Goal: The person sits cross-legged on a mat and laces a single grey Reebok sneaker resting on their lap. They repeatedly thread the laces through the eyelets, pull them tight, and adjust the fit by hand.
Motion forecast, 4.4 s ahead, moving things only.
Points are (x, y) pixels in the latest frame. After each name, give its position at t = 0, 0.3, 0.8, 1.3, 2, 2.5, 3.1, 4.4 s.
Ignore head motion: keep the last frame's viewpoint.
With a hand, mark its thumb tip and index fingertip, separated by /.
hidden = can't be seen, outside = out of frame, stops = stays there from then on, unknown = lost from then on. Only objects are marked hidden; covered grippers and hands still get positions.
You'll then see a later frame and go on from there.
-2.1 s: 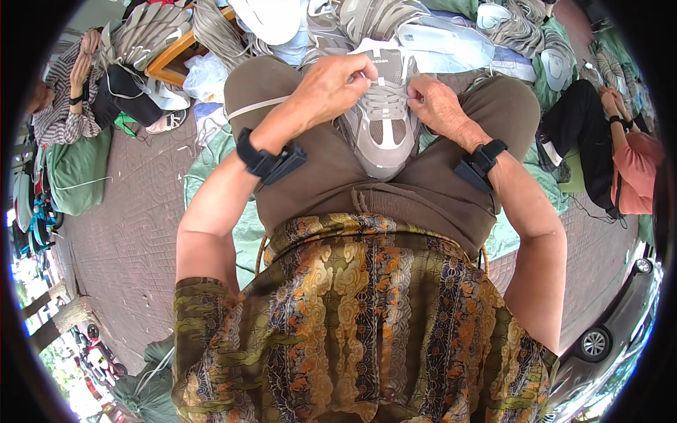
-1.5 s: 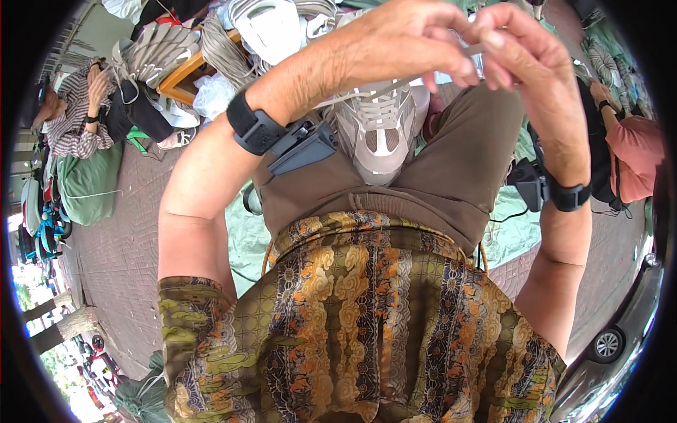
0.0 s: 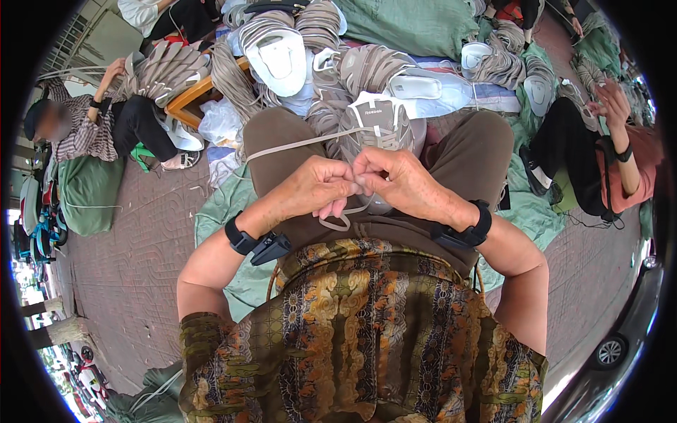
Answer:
grey Reebok sneaker: (381, 143) (381, 143) (374, 153) (377, 156) stops
flat grey shoelace: (358, 174) (354, 169) (372, 139) (376, 144) (380, 146) (380, 147) (381, 133) (375, 135)
left hand: (358, 186)/(357, 195) (353, 171)/(354, 181) (358, 135)/(358, 141) (363, 135)/(363, 132) (367, 134)/(369, 130) (370, 130)/(368, 128) (356, 123)/(360, 125) (293, 141)/(292, 134)
right hand: (365, 176)/(364, 177) (361, 166)/(359, 167) (391, 123)/(390, 124) (390, 125)/(392, 125) (391, 125)/(392, 126) (389, 131)/(391, 126) (457, 122)/(461, 120) (398, 130)/(401, 129)

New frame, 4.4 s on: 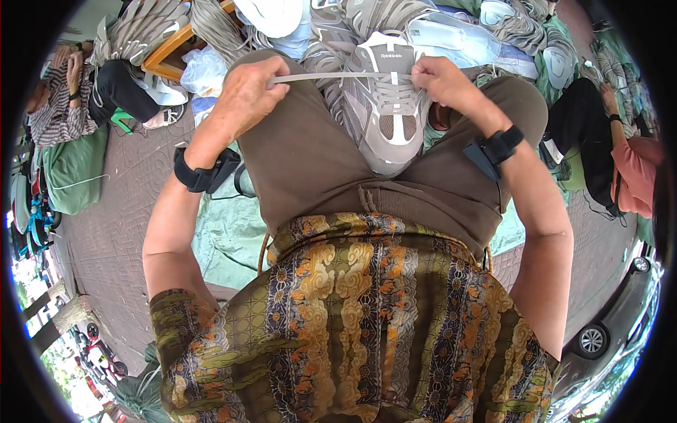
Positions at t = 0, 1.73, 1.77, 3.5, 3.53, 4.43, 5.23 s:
flat grey shoelace: (389, 81) (395, 85) (396, 86) (394, 88) (394, 88) (399, 90) (393, 95)
left hand: (286, 85)/(284, 77) (152, 166)/(152, 161) (151, 168)/(151, 163) (361, 79)/(365, 74) (361, 79)/(365, 74) (376, 78)/(380, 70) (374, 72)/(378, 60)
right hand: (416, 79)/(419, 77) (604, 163)/(604, 158) (604, 166)/(604, 161) (434, 77)/(428, 67) (433, 78)/(428, 67) (437, 80)/(430, 69) (432, 74)/(425, 61)

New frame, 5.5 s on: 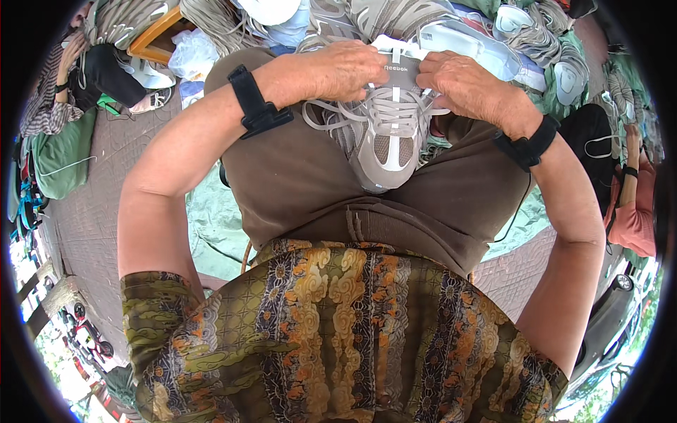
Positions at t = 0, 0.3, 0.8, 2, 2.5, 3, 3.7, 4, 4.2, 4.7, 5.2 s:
flat grey shoelace: (389, 108) (389, 110) (391, 118) hidden (395, 102) (389, 102) (391, 92) (394, 90) (392, 91) (393, 96) (383, 91)
left hand: (364, 89)/(373, 80) (361, 90)/(367, 83) (368, 95)/(364, 92) (508, 288)/(532, 237) (374, 83)/(379, 71) (383, 74)/(379, 74) (306, 71)/(323, 73) (300, 63)/(321, 63) (299, 63)/(319, 63) (244, 69)/(253, 68) (166, 97)/(171, 95)
right hand: (438, 97)/(430, 84) (438, 98)/(422, 90) (435, 103)/(431, 97) (361, 119)/(355, 108) (434, 124)/(436, 118) (404, 115)/(407, 107) (466, 67)/(467, 53) (418, 125)/(426, 120) (420, 124)/(424, 125) (449, 91)/(444, 95) (437, 83)/(430, 81)

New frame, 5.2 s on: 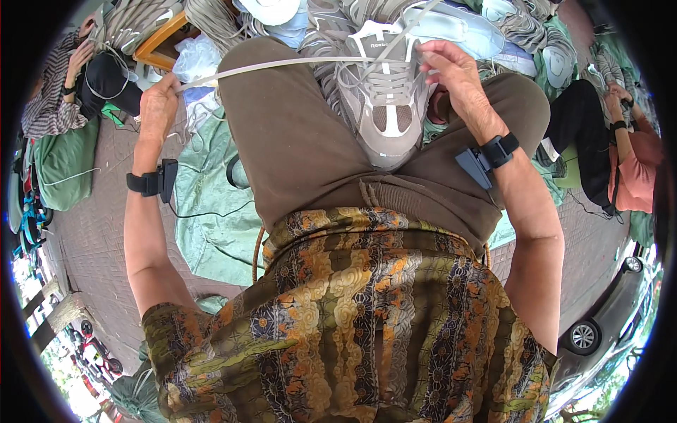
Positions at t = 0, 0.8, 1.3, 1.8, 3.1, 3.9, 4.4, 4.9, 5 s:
flat grey shoelace: (379, 68) (383, 73) (384, 70) (380, 70) (391, 64) (390, 64) (383, 69) (394, 65) (396, 62)
left hand: (174, 85)/(178, 84) (365, 74)/(361, 64) (362, 71)/(363, 66) (344, 79)/(351, 74) (340, 66)/(338, 59) (253, 46)/(263, 38) (236, 40)/(245, 15) (362, 60)/(362, 50) (362, 58)/(361, 48)
right hand: (428, 56)/(421, 56) (399, 56)/(392, 47) (387, 56)/(392, 55) (397, 60)/(405, 59) (541, 59)/(539, 48) (426, 68)/(429, 69) (408, 63)/(403, 52) (485, 45)/(482, 41) (504, 49)/(502, 46)

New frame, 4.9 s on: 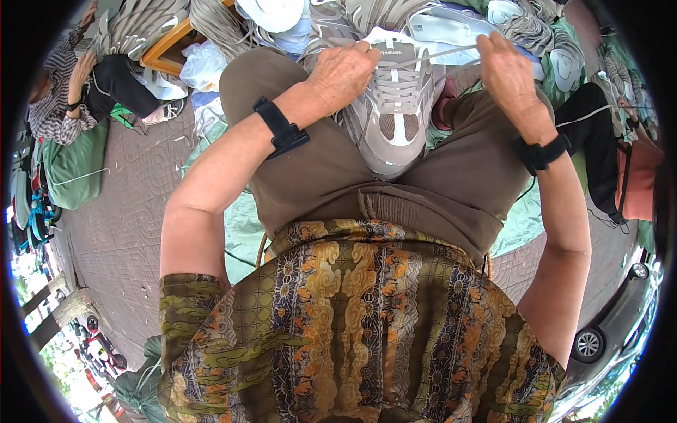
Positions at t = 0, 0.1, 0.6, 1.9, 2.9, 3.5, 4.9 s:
flat grey shoelace: (399, 74) (400, 71) (398, 73) (399, 77) (394, 83) (395, 85) (399, 88)
left hand: (367, 69)/(366, 59) (367, 67)/(366, 57) (346, 70)/(351, 66) (157, 117)/(158, 116) (361, 62)/(363, 56) (363, 68)/(364, 61) (372, 67)/(376, 59)
right hand: (490, 53)/(487, 48) (509, 56)/(507, 53) (549, 68)/(549, 66) (608, 129)/(605, 121) (431, 72)/(428, 66) stops

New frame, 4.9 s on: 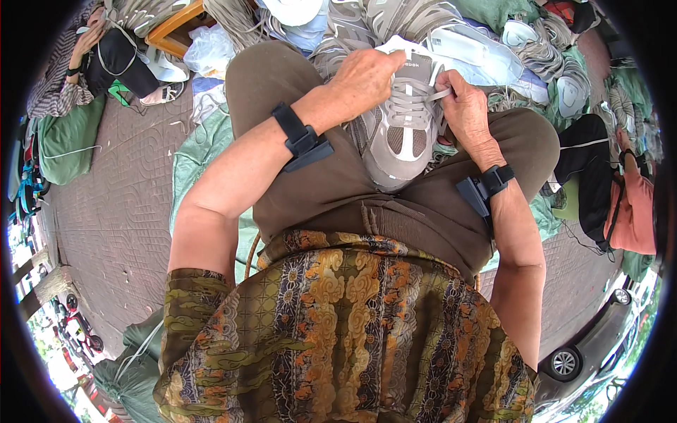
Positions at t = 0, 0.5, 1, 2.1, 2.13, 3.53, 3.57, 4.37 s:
flat grey shoelace: (409, 99) (409, 101) (407, 109) (395, 118) (400, 127) (412, 96) (412, 96) (395, 84)
left hand: (386, 75)/(391, 68) (384, 52)/(401, 46) (381, 79)/(383, 73) (411, 193)/(419, 186) (410, 224)/(419, 219) (389, 75)/(389, 72) (389, 75)/(389, 73) (306, 55)/(313, 61)
right hand: (446, 88)/(443, 81) (464, 75)/(456, 56) (442, 88)/(433, 79) (377, 86)/(384, 85) (362, 89)/(371, 89) (455, 102)/(456, 100) (455, 101)/(456, 99) (437, 99)/(439, 94)

